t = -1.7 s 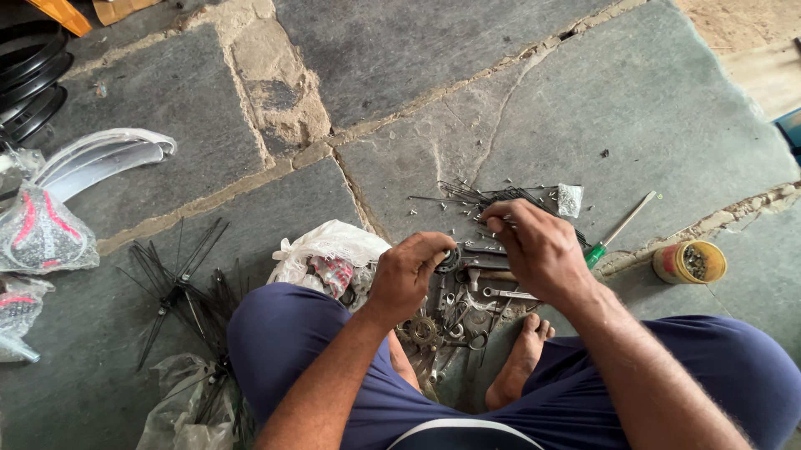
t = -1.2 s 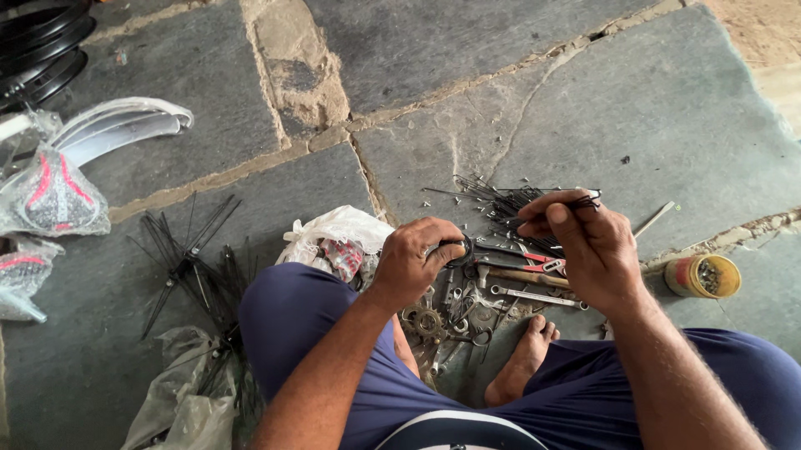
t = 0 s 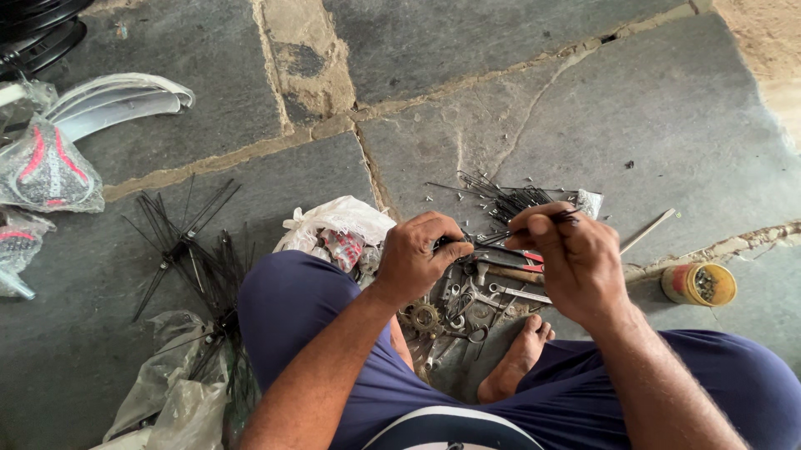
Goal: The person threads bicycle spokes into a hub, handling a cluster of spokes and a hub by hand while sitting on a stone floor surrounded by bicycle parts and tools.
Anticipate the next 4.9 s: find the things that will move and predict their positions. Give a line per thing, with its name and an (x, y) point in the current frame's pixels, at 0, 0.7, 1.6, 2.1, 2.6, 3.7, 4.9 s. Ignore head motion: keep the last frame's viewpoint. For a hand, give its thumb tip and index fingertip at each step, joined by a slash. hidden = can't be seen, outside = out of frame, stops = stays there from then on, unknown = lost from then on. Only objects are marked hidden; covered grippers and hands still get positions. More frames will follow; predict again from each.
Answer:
black bicycle hub with threaded spokes: (451, 251) (466, 259) (466, 261) (465, 254) (479, 249) (493, 266) (447, 230)
small bunch of black spokes: (536, 226) (553, 220) (525, 234) hidden hidden (609, 204) (525, 214)
left hand: (472, 248)/(459, 241) (478, 261)/(470, 249) (478, 262)/(468, 251) (476, 253)/(464, 243) (518, 249)/(501, 241) (475, 187)/(531, 230) (439, 223)/(406, 222)
right hand: (536, 217)/(521, 224) (565, 204)/(542, 218) (522, 222)/(512, 229) (491, 248)/(498, 221) (481, 270)/(483, 237) (557, 256)/(552, 239) (529, 218)/(516, 217)

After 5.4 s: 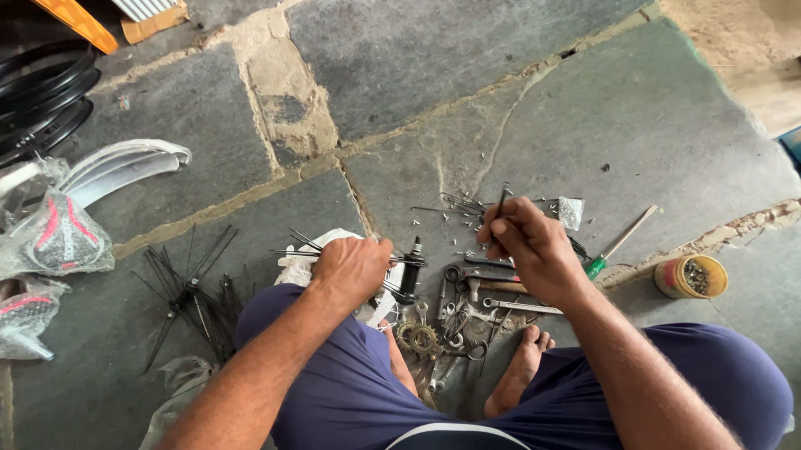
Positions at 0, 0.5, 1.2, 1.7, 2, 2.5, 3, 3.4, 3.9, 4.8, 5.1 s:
black bicycle hub with threaded spokes: (411, 271) (432, 278) (433, 270) (431, 268) (431, 269) (432, 270) (430, 268) (437, 271) (421, 253) (386, 221) (384, 224)
small bunch of black spokes: (498, 215) (502, 231) (531, 222) (535, 219) (537, 218) (537, 220) (529, 226) (466, 248) hidden hidden hidden
left hand: (382, 257)/(376, 257) (391, 258)/(390, 261) (415, 246)/(388, 257) (419, 248)/(385, 258) (418, 248)/(387, 257) (416, 248)/(385, 259) (417, 248)/(386, 257) (413, 249)/(391, 258) (381, 240)/(374, 246) (359, 217)/(332, 230) (354, 224)/(331, 233)
right hand: (495, 225)/(488, 226) (506, 215)/(495, 226) (532, 223)/(515, 228) (540, 211)/(522, 220) (545, 205)/(528, 217) (544, 203)/(523, 219) (535, 210)/(516, 224) (467, 235)/(470, 248) (504, 190)/(514, 171) (471, 220)/(471, 209) (471, 210)/(471, 202)

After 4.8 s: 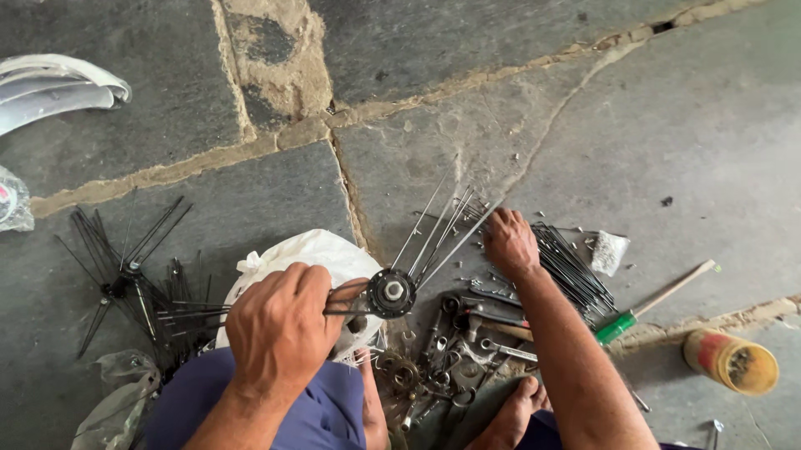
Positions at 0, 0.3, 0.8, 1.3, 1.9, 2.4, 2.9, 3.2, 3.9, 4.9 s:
black bicycle hub with threaded spokes: (389, 295) (387, 294) (392, 295) (395, 298) (464, 259) (497, 265) (466, 343) (452, 383) (454, 389) (452, 381)
small bunch of black spokes: hidden hidden hidden hidden (731, 224) outside outside (671, 423) (556, 424) (547, 396)
left hand: (355, 284)/(316, 301) (347, 287)/(314, 302) (338, 297)/(320, 305) (337, 291)/(324, 304) (415, 231)/(403, 240) (447, 221)/(441, 238) (449, 315)/(410, 305) (431, 347)/(389, 344) (444, 352)/(397, 348) (442, 343)/(395, 340)
right hand: (488, 234)/(491, 221) (490, 221)/(492, 210) (485, 220)/(482, 209) (483, 220)/(484, 217) (724, 210)/(719, 203) outside outside (597, 400)/(583, 396) (488, 413)/(476, 400) (518, 405)/(513, 385)

